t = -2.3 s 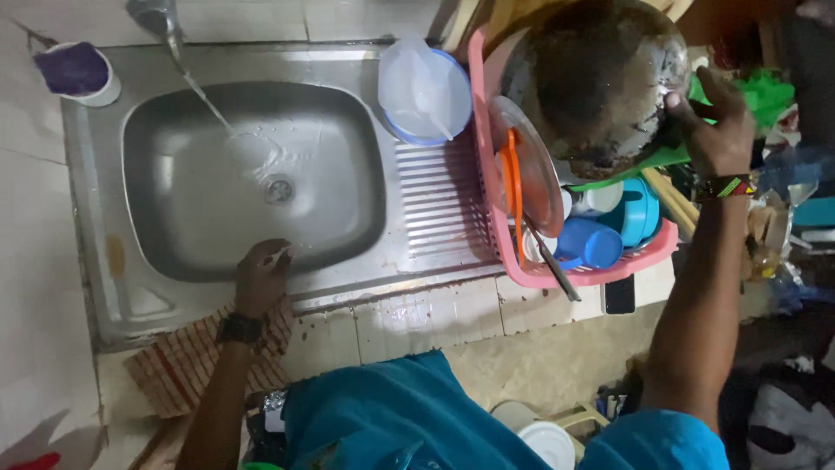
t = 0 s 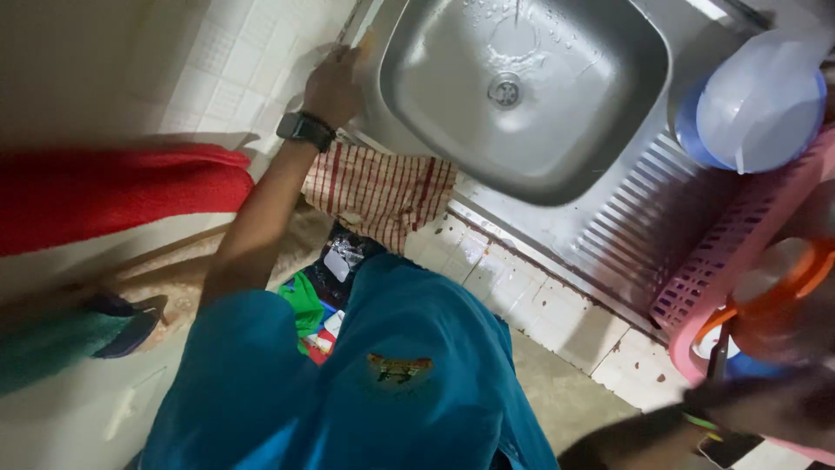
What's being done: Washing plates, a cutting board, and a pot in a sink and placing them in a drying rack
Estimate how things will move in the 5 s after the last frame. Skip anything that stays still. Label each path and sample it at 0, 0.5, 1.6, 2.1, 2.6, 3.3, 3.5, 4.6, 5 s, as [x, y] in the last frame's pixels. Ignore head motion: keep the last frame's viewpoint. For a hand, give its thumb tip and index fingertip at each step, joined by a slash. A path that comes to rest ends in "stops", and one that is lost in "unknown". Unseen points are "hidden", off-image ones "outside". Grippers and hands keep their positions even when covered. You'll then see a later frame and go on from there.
small yellow-orange food scrap: [367, 43] [368, 43] [412, 90] [365, 182] [329, 253] hidden hidden hidden hidden
left hand: [357, 84]/[362, 56] [367, 64]/[358, 66] [397, 96]/[399, 93] [409, 143]/[407, 136] [323, 268]/[321, 257] [350, 251]/[352, 228] [371, 204]/[379, 188] [505, 90]/[508, 95] [521, 135]/[528, 135]

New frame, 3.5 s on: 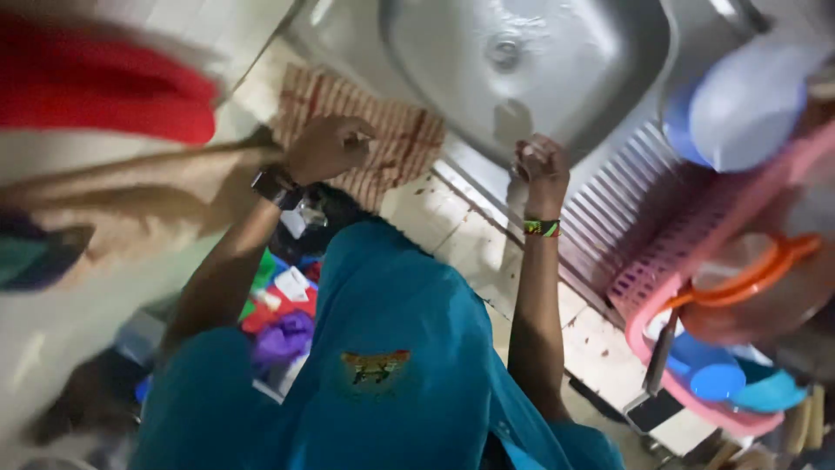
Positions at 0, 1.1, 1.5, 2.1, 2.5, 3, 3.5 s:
left hand: [365, 143]/[377, 127] [522, 51]/[523, 58] [541, 102]/[547, 104] [473, 89]/[474, 80] [259, 191]/[260, 190] [301, 170]/[277, 187] [315, 177]/[314, 181]
right hand: [540, 148]/[538, 142] [569, 207]/[579, 197] [543, 127]/[556, 116] [550, 135]/[556, 131] [603, 154]/[611, 152] [597, 174]/[599, 169] [588, 178]/[592, 171]

